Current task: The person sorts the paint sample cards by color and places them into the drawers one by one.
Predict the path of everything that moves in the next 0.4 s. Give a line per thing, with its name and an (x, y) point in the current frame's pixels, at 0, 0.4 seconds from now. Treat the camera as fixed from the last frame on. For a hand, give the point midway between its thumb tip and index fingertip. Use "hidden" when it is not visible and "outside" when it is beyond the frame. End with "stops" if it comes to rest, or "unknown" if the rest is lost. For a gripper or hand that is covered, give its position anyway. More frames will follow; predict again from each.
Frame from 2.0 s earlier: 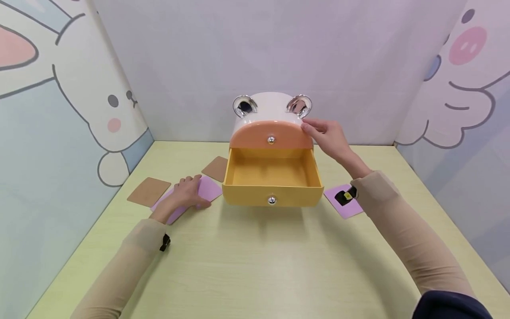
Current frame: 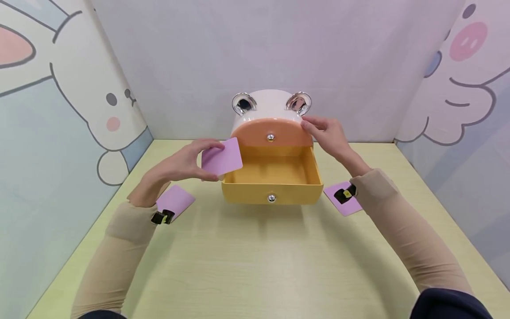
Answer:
left hand: (219, 164) (230, 166)

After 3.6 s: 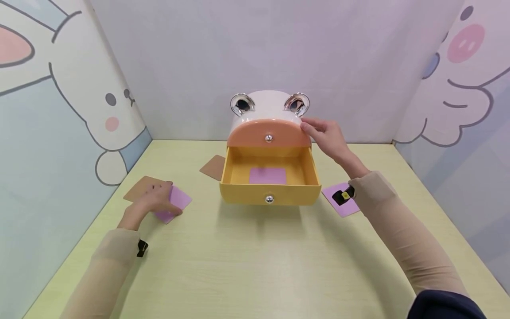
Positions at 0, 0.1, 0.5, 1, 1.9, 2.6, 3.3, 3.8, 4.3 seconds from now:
purple paint sample card: (171, 203) (171, 203) (174, 201) (182, 184) (209, 157) (236, 159) (256, 163) (261, 165) (258, 176)
left hand: (173, 202) (173, 203) (175, 199) (183, 179) (211, 157) (239, 162) (260, 168) (266, 171) (250, 116)

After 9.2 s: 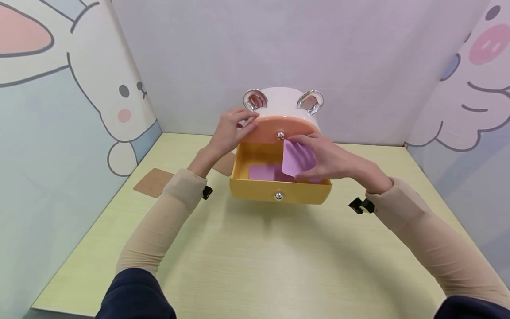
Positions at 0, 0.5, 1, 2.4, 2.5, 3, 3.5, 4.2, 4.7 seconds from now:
yellow drawer: (280, 175) (280, 175) (280, 175) (281, 175) (281, 174) (282, 169) (281, 161) (280, 154) (279, 155)
purple paint sample card: (303, 161) (296, 173) (296, 173) (296, 173) (296, 173) (296, 173) hidden hidden hidden
right hand: (292, 160) (295, 176) (273, 213) (274, 199) (275, 199) (276, 188) (275, 174) (275, 159) (269, 174)

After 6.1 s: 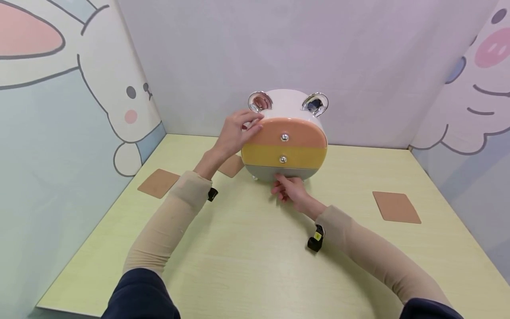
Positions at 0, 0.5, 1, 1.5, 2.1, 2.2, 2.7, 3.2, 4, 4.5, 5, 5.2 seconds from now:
gray drawer: (281, 175) (281, 175) (281, 181) (280, 186) (281, 191) stops
brown paint sample card: (396, 207) (396, 207) (396, 207) (396, 207) (396, 207) (396, 207) (396, 207) (396, 207) (396, 207) (394, 205) (384, 199) (370, 191)
right hand: (275, 181) (276, 185) (274, 198) (273, 209) (274, 221) (274, 223) (273, 227) (278, 231) (380, 188) (399, 202) (388, 199) (375, 192)

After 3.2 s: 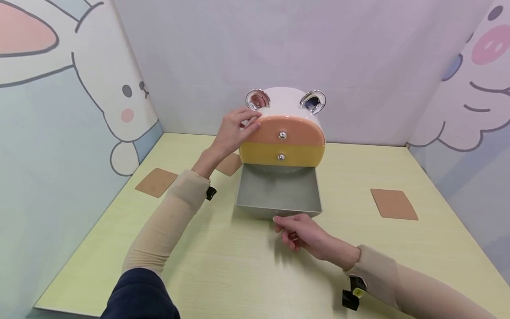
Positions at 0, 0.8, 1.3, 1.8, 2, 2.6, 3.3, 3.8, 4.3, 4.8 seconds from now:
brown paint sample card: (394, 204) (394, 204) (392, 203) (381, 196) (368, 189) (341, 181) (302, 183) (292, 185) (289, 186) (282, 198)
right hand: (276, 230) (378, 185) (396, 200) (386, 196) (373, 190) (342, 181) (304, 186) (292, 188) (287, 188) (313, 133)

